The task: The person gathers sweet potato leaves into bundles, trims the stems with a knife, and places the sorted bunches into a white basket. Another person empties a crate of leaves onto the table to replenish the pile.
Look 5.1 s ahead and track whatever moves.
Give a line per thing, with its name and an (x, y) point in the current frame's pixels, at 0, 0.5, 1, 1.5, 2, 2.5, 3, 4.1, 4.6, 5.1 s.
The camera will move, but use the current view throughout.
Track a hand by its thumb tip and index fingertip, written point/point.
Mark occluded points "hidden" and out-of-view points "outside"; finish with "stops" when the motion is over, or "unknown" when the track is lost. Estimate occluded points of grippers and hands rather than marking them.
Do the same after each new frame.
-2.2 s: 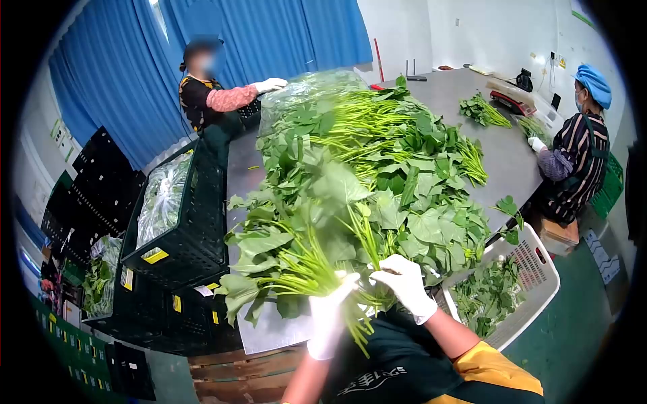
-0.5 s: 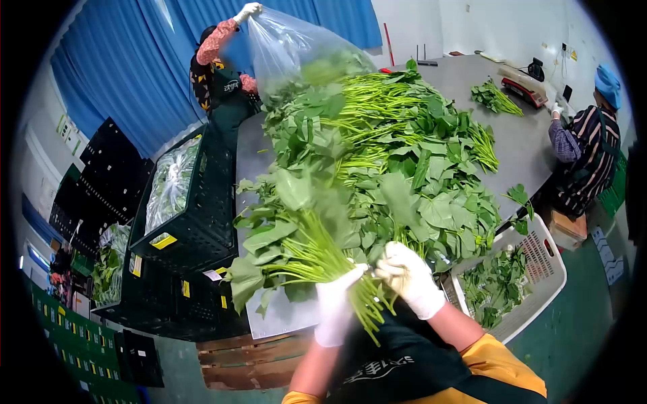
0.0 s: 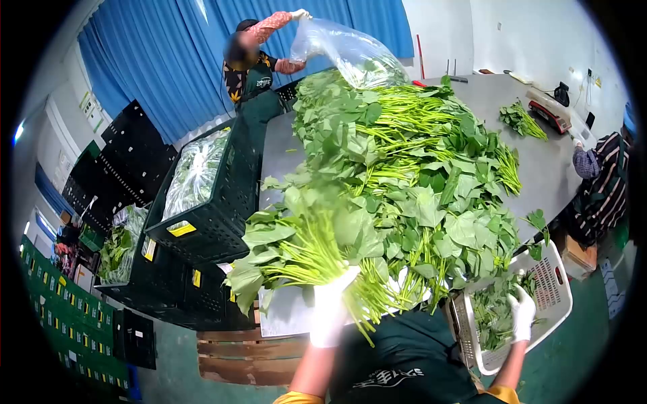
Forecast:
large bunch of sweet potato leaves: (315, 257) (326, 260) (343, 258) (323, 265) (325, 278) (324, 274) (275, 286) (337, 269) (331, 273) (276, 274)
left hand: (354, 272)/(345, 263) (379, 286)/(368, 272) (390, 299)/(383, 279) (362, 291)/(356, 284) (367, 303)/(362, 293) (364, 291)/(358, 281) (319, 290)/(311, 284) (380, 286)/(377, 279) (366, 294)/(358, 282) (312, 296)/(309, 273)
right hand: (513, 299)/(519, 288) (397, 283)/(393, 272) (462, 219)/(454, 219) (513, 248)/(503, 240) (366, 292)/(369, 284) (451, 279)/(446, 281) (425, 297)/(426, 289) (407, 293)/(407, 287) (383, 313)/(377, 316) (461, 288)/(463, 278)

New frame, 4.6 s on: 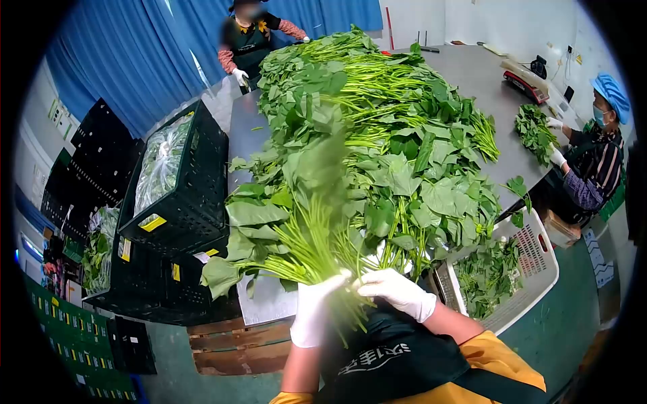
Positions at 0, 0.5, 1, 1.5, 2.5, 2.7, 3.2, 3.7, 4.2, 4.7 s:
large bunch of sweet potato leaves: (301, 252) (244, 260) (272, 257) (340, 247) (328, 243) (346, 236) (247, 256) (300, 243) (326, 233) (289, 245)
left hand: (340, 273)/(331, 260) (283, 279)/(278, 255) (325, 276)/(315, 264) (378, 271)/(378, 263) (369, 272)/(360, 249) (380, 269)/(375, 253) (303, 258)/(289, 244) (348, 264)/(336, 250) (373, 261)/(364, 248) (337, 266)/(324, 254)
right hand: (362, 292)/(356, 295) (443, 259)/(445, 249) (421, 275)/(433, 278) (389, 271)/(396, 272) (379, 286)/(375, 279) (389, 285)/(384, 279) (455, 255)/(449, 238) (403, 271)/(403, 274) (436, 266)/(431, 264) (382, 260)/(394, 260)

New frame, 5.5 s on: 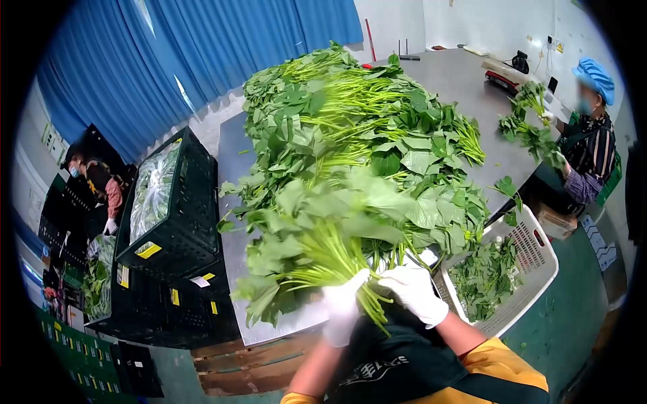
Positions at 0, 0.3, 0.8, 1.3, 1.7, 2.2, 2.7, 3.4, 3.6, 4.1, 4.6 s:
large bunch of sweet potato leaves: (323, 252) (324, 253) (293, 252) (292, 261) (268, 258) (242, 381) (270, 390) (338, 353) (398, 327) (460, 312) (461, 313)
wooden-handled knife: hidden (312, 296) (312, 296) (312, 296) (312, 296) (312, 296) (288, 289) (464, 298) (530, 272) (503, 286) (496, 336)
left hand: (367, 274)/(355, 261) (368, 272)/(359, 258) (339, 267)/(333, 256) (341, 278)/(327, 264) (297, 315)/(287, 302) (263, 376)/(260, 363) (266, 368)/(262, 361) (360, 321)/(359, 311) (431, 291)/(428, 285) (482, 282)/(478, 282) (493, 277)/(489, 276)
right hand: (383, 284)/(385, 280) (391, 282)/(388, 278) (484, 236)/(472, 230) (336, 324)/(329, 281) (302, 304)/(294, 289) (280, 364)/(283, 361) (297, 297)/(297, 292) (467, 301)/(463, 289) (518, 290)/(526, 280) (503, 292)/(508, 285) (506, 329)/(509, 330)

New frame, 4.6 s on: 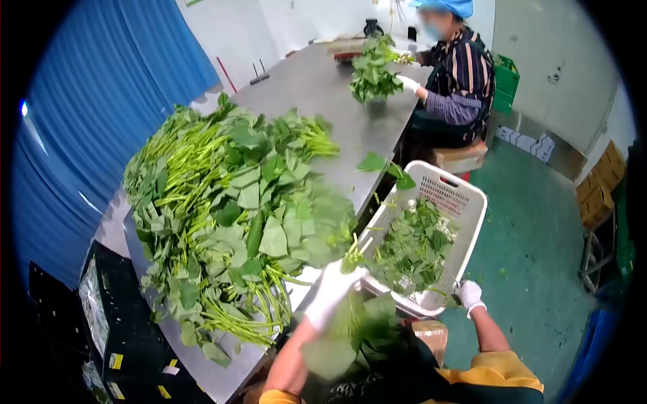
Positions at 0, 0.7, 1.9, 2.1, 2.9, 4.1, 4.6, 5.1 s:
large bunch of sweet potato leaves: (352, 318) (344, 292) (282, 358) (269, 378) outside (312, 115) (320, 128) (320, 128)
wooden-handled knife: (447, 296) (424, 273) (335, 259) (269, 308) (202, 359) (203, 366) stops
left hand: (369, 270)/(365, 271) (381, 275)/(377, 268) (260, 313)/(264, 321) (255, 343)/(246, 335) outside (270, 356)/(254, 341) (290, 352)/(279, 339) (280, 390)/(275, 394)
right hand: (453, 286)/(458, 284) (429, 285)/(432, 277) (336, 271)/(334, 261) (271, 316)/(265, 304) (208, 365)/(200, 356) (324, 138)/(329, 123) (332, 204)/(325, 191) (316, 354)/(309, 353)

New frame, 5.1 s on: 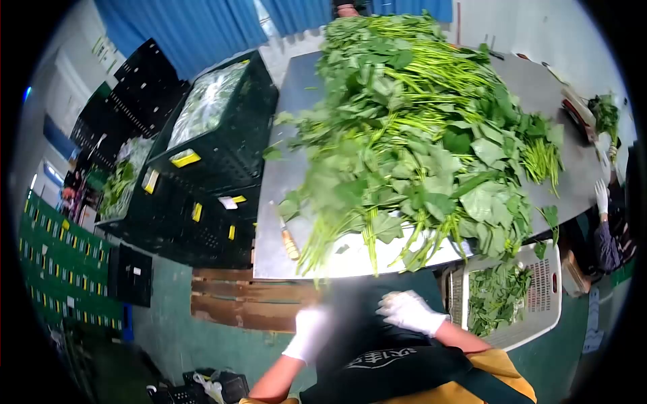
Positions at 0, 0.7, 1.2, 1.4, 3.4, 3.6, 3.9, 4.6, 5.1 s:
small bunch of sweet potato leaves: hidden hidden (335, 211) (328, 211) (309, 209) (304, 222) (237, 213) (310, 222) (312, 221)
left hand: (334, 316)/(325, 315) (294, 252)/(281, 249) (329, 247)/(322, 244) (322, 243)/(318, 242) (320, 255)/(326, 258) (320, 262)/(322, 260) (269, 251)/(272, 243) (335, 246)/(337, 245) (345, 260)/(349, 255)
right hand: (395, 313)/(389, 307) (351, 311)/(351, 305) (475, 311)/(480, 312) (427, 300)/(433, 298) (340, 283)/(338, 274) (388, 269)/(384, 272) (462, 246)/(450, 239) (353, 280)/(361, 280) (361, 280)/(358, 272)

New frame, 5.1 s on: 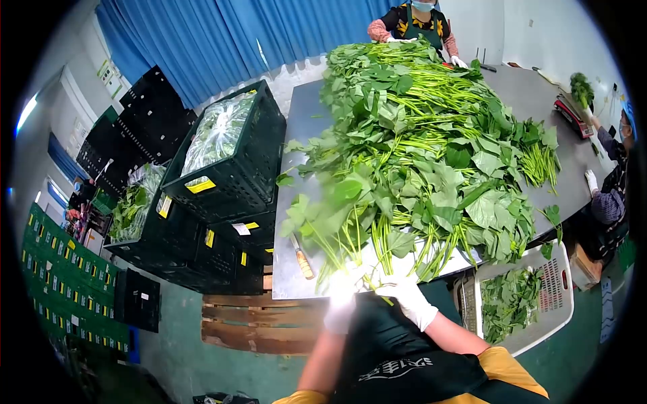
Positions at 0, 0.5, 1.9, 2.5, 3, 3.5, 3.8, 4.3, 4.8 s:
small bunch of sweet potato leaves: (330, 240) (277, 253) (323, 243) (314, 247) (326, 249) (273, 274) (272, 265) (327, 250) (337, 243)
left hand: (363, 275)/(366, 270) (307, 269)/(315, 263) (357, 270)/(360, 267) (346, 267)/(351, 276) (361, 278)/(359, 280) (316, 275)/(318, 268) (319, 283)/(321, 278) (365, 277)/(368, 269) (368, 277)/(370, 286)
right hand: (379, 292)/(376, 286) (388, 284)/(382, 273) (385, 295)/(380, 279) (493, 267)/(486, 255) (373, 305)/(375, 309) (414, 294)/(408, 287) (382, 292)/(374, 298) (385, 302)/(377, 306) (383, 294)/(375, 294)

